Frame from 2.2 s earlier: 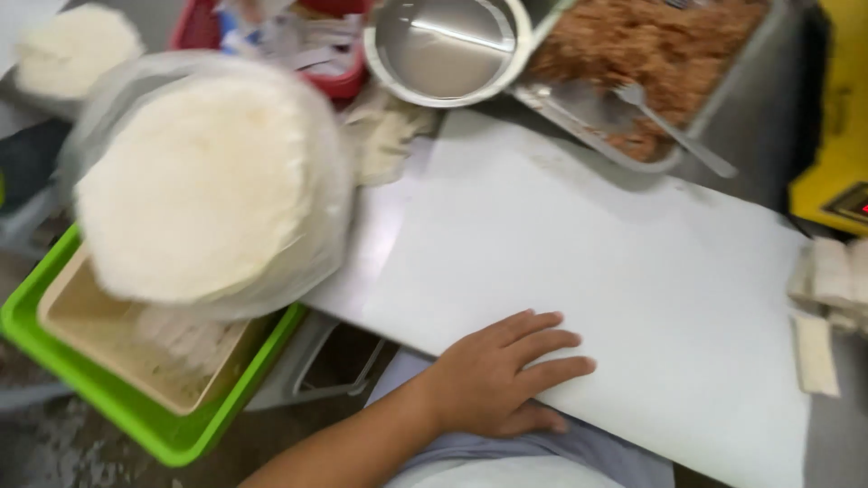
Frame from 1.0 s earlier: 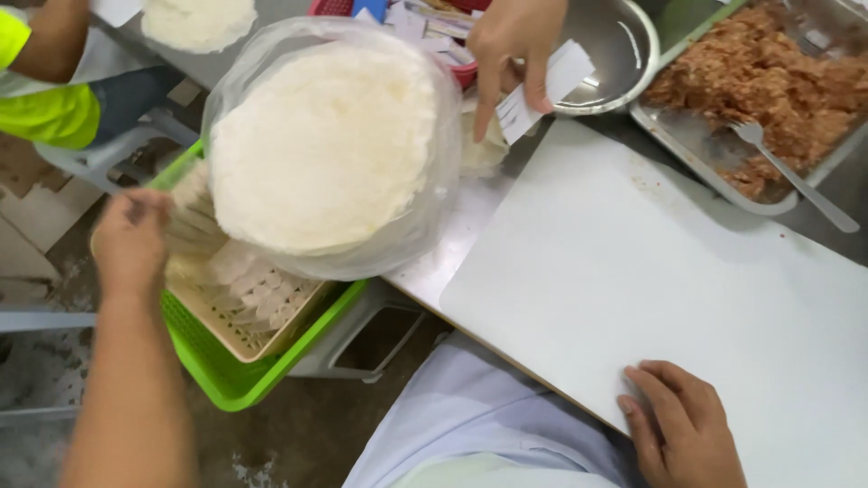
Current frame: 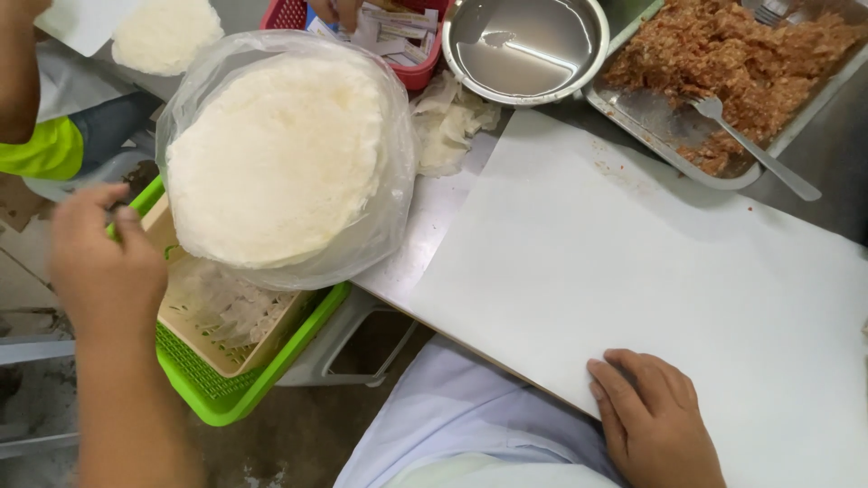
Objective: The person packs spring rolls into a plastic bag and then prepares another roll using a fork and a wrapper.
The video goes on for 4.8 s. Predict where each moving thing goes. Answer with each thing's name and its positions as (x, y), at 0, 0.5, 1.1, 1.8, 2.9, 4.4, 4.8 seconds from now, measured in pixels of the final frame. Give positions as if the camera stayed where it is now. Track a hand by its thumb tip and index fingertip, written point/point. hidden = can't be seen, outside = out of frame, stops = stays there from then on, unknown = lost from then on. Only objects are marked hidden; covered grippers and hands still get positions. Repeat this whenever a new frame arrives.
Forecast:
metal tray of meat filling: (723, 79) (723, 79) (723, 79) (723, 79) (723, 79) (739, 80) (740, 83)
left hand: (120, 214)/(121, 193) (346, 226)/(319, 167) (334, 197)/(316, 188) (367, 136)/(341, 122) (496, 5)/outside (506, 128)/(472, 115) (500, 93)/(468, 79)
right hand: (601, 388)/(597, 367) (603, 388)/(596, 369) (601, 386)/(596, 371) (608, 390)/(601, 370) (604, 397)/(599, 377) (779, 206)/(773, 200) (788, 228)/(784, 207)

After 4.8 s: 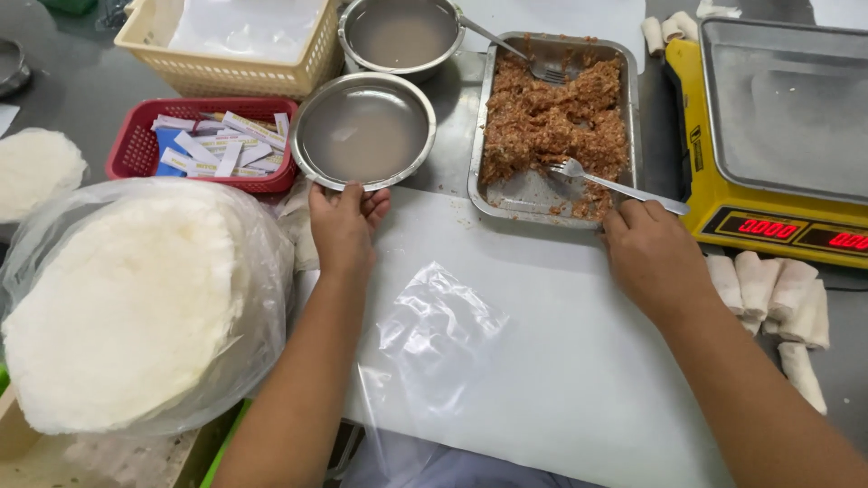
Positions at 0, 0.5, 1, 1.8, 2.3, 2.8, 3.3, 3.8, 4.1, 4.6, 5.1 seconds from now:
clear plastic bag: (427, 350) (427, 350) (427, 350) (447, 360) (511, 429) (498, 377) (405, 300) (406, 309) stops
steel bowl of water: (364, 131) (406, 139) stops
spring roll: (728, 368) (728, 368) (728, 368) (728, 368) (728, 368) (728, 368) (720, 355) (587, 396) (581, 404) (575, 393) (574, 399)
spring roll: hidden hidden hidden hidden hidden hidden hidden hidden (668, 314) (590, 374) (589, 374)
spring roll: hidden hidden hidden hidden hidden hidden hidden hidden (657, 304) (595, 350) (599, 345)
left hand: (355, 181)/(327, 172) (389, 188)/(382, 170) (385, 184)/(370, 165) (448, 410)/(467, 402) (504, 458)/(498, 381) (410, 357)/(416, 337) (401, 350)/(434, 330) (568, 391)/(585, 378) (549, 393)/(569, 389) (553, 393)/(574, 364) (570, 373)/(562, 370)
right hand: (621, 239)/(613, 222) (610, 230)/(616, 229) (613, 231)/(627, 229) (547, 397)/(546, 345) (534, 388)/(525, 371) (598, 360)/(595, 335) (706, 360)/(742, 344) (669, 309)/(747, 266) (655, 330)/(669, 284) (610, 364)/(607, 344) (604, 354)/(605, 330)

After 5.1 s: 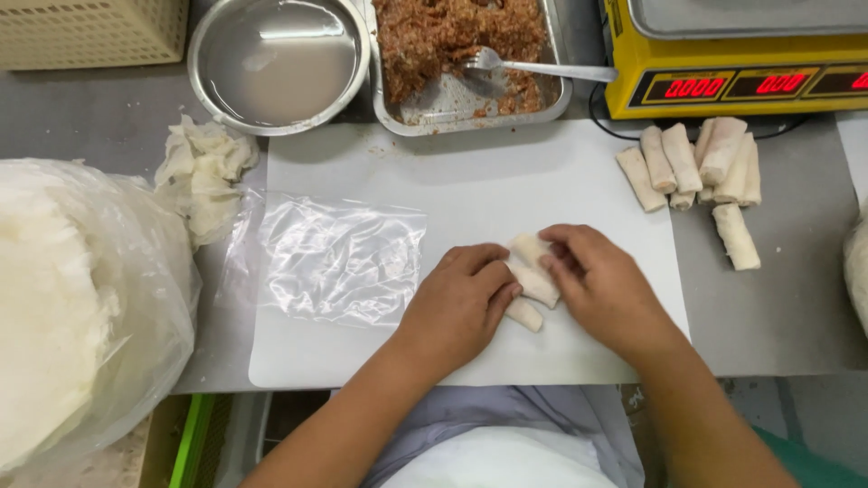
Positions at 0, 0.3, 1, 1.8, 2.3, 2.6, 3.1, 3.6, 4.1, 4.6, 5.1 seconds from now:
spring roll: (519, 312) (520, 308) (517, 311) (515, 310) (516, 310) (514, 312) (517, 314) (531, 316) (527, 316) (529, 315) (534, 324)
spring roll: (533, 283) (521, 279) (517, 287) (530, 298) (529, 296) (531, 300) (531, 301) (540, 306) (536, 304) (536, 302) (541, 308)
spring roll: (536, 252) (613, 219) (613, 219) (613, 219) (577, 243) (539, 268) (540, 269) (550, 273) (551, 284) (550, 280) (556, 289)
spring roll: (736, 237) (736, 237) (736, 237) (736, 237) (736, 237) (736, 237) (736, 237) (736, 237) (734, 236) (552, 264) (561, 274)
left hand: (512, 287)/(506, 285) (502, 293)/(504, 270) (490, 298)/(494, 290) (490, 296)/(515, 272) (491, 299)/(512, 262) (522, 262)/(530, 243) (541, 349)/(519, 264) (548, 333)/(537, 266) (553, 352)/(540, 269) (513, 280)/(525, 232) (530, 286)/(547, 249)
right hand: (546, 260)/(545, 235) (551, 278)/(558, 281) (537, 295)/(528, 284) (525, 322)/(518, 277) (594, 261)/(587, 235) (557, 281)/(548, 259) (534, 279)/(533, 262) (550, 286)/(539, 259) (729, 246)/(745, 238) (568, 287)/(561, 265) (652, 211)/(662, 187)

